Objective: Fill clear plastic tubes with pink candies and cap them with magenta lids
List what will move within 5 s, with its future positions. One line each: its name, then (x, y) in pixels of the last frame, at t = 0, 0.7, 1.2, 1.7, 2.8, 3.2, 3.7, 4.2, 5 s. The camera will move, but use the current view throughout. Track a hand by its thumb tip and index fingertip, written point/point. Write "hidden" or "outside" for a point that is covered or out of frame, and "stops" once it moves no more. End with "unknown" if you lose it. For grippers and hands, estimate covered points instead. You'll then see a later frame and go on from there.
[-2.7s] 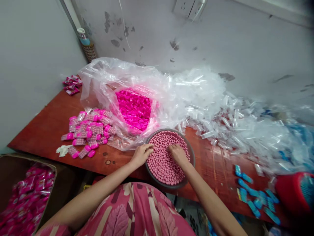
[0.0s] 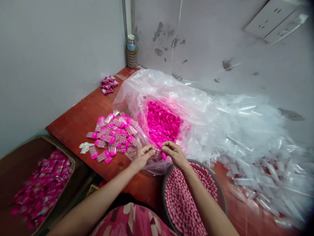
clear plastic candy tube: (155, 152) (164, 170) (163, 167) (159, 172) (158, 176) (135, 160) (130, 156) stops
clear plastic candy tube: (201, 201) (201, 201) (201, 201) (201, 201) (201, 201) (201, 201) (201, 200) (197, 191) (204, 200)
magenta lid: (162, 152) (170, 169) (169, 164) (164, 172) (160, 167) (139, 156) (134, 154) stops
left hand: (155, 150)/(158, 149) (169, 177)/(173, 173) (167, 173)/(171, 166) (163, 176)/(167, 172) (166, 181)/(168, 178) (143, 165)/(141, 160) (135, 160)/(135, 156) (139, 164)/(140, 157) (199, 198)/(199, 198)
right hand: (163, 148)/(162, 147) (176, 184)/(176, 183) (188, 187)/(186, 179) (172, 177)/(173, 178) (161, 188)/(166, 171) (177, 192)/(184, 176) (202, 199)/(201, 195) (198, 192)/(193, 186) (203, 208)/(205, 192)

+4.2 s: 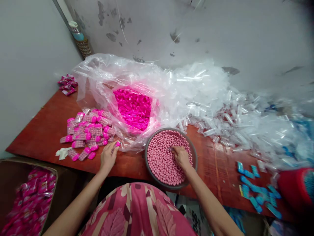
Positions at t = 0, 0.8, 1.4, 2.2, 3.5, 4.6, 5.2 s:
clear plastic candy tube: (172, 150) (170, 151) (167, 154) (168, 152) (127, 124) (143, 141) (138, 136)
magenta lid: hidden hidden hidden hidden (139, 123) (147, 139) (142, 133)
left hand: (117, 147)/(118, 142) (168, 152)/(169, 152) (167, 155)/(169, 155) (165, 154)/(168, 149) (125, 123)/(128, 120) (143, 141)/(147, 137) (137, 137)/(140, 132)
right hand: (173, 151)/(170, 148) (173, 158)/(173, 147) (169, 158)/(167, 150) (175, 155)/(173, 149) (138, 122)/(137, 121) (149, 143)/(144, 140) (153, 136)/(150, 132)

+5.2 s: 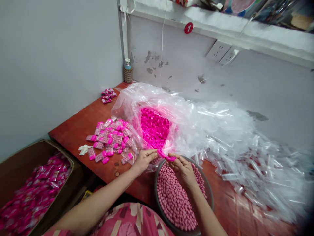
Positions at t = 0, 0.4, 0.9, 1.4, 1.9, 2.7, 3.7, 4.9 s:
clear plastic candy tube: (156, 155) (159, 164) (136, 152) (129, 152) stops
clear plastic candy tube: hidden hidden hidden hidden (208, 169) (185, 180) (160, 163) (159, 156)
magenta lid: (161, 153) (164, 164) (140, 151) (133, 151) stops
left hand: (158, 155)/(161, 152) (160, 163)/(164, 159) (139, 151)/(139, 148) (135, 151)/(134, 146) (162, 171)/(164, 165) (184, 182)/(187, 183) (161, 165)/(165, 163) (160, 155)/(162, 156)
right hand: (174, 159)/(171, 154) (165, 160)/(163, 159) (183, 157)/(178, 154) (204, 158)/(200, 152) (209, 171)/(207, 168) (186, 186)/(185, 180) (167, 144)/(166, 143) (164, 162)/(161, 155)

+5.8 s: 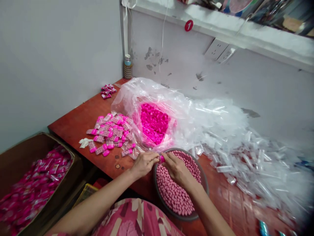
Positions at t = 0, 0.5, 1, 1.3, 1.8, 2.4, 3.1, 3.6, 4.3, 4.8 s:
clear plastic candy tube: (158, 159) (156, 152) (165, 164) (151, 146) hidden hidden hidden hidden hidden hidden
clear plastic candy tube: hidden hidden hidden hidden hidden (188, 171) (186, 173) (187, 171) (154, 151) (140, 137)
magenta lid: (162, 159) (162, 150) (169, 164) (154, 145) hidden hidden hidden hidden hidden hidden
left hand: (159, 159)/(164, 159) (158, 151)/(161, 147) (164, 162)/(167, 159) (151, 147)/(150, 143) unknown
right hand: (165, 164)/(159, 153) (174, 158)/(170, 150) (172, 157)/(167, 158) (190, 151)/(187, 146) (201, 153)/(201, 150) (190, 172)/(186, 172) (185, 177)/(183, 172) (189, 177)/(188, 169) (160, 133)/(159, 133) (153, 127)/(153, 127)

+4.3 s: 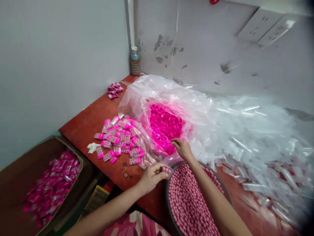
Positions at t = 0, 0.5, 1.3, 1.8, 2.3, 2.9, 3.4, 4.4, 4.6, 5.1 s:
clear plastic candy tube: (166, 171) (148, 149) (140, 147) (149, 143) (174, 164) (191, 185) (196, 191) (181, 191) (173, 191) (148, 170)
magenta lid: hidden hidden hidden (171, 128) (180, 161) (197, 189) (205, 193) (188, 191) (179, 192) (152, 169)
left hand: (168, 173)/(169, 169) (149, 151)/(152, 148) (140, 148)/(143, 144) (149, 144)/(152, 139) (175, 168)/(177, 162) (192, 188)/(194, 182) (194, 195)/(199, 189) (184, 192)/(189, 187) (177, 193)/(183, 190) (151, 170)/(156, 167)
right hand: (172, 142)/(170, 141) (163, 132)/(163, 132) (163, 126)/(163, 123) (170, 128)/(173, 124) (185, 169)/(185, 168) (199, 193)/(194, 180) (207, 201)/(203, 187) (200, 196)/(195, 186) (185, 195)/(178, 183) (155, 168)/(154, 162)

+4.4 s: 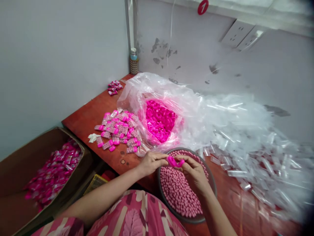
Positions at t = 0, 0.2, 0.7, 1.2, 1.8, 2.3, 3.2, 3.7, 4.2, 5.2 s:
clear plastic candy tube: (167, 161) (161, 162) (142, 149) (123, 137) hidden hidden hidden hidden hidden hidden
magenta lid: (172, 161) (165, 162) (145, 148) (126, 135) hidden hidden hidden hidden hidden hidden
pile of capped candy tubes: (118, 130) (118, 130) (118, 130) (118, 130) (115, 120) (109, 109) stops
clear plastic bag of magenta lids: (160, 119) (160, 119) (160, 119) (160, 119) (160, 119) (160, 119) (164, 114) (193, 85) (183, 102) (184, 114)
left hand: (169, 161)/(173, 159) (163, 162)/(168, 162) (144, 149)/(148, 147) (124, 138)/(125, 133) (118, 128)/(112, 121) (114, 114)/(107, 108) (151, 87)/(151, 91) (189, 49)/(190, 52) (177, 85)/(178, 82) (169, 129)/(171, 129)
right hand: (181, 164)/(178, 158) (168, 162)/(164, 155) (147, 145)/(146, 142) (132, 146)/(136, 135) (118, 137)/(122, 127) (118, 123)/(122, 113) (200, 97)/(201, 98) unknown

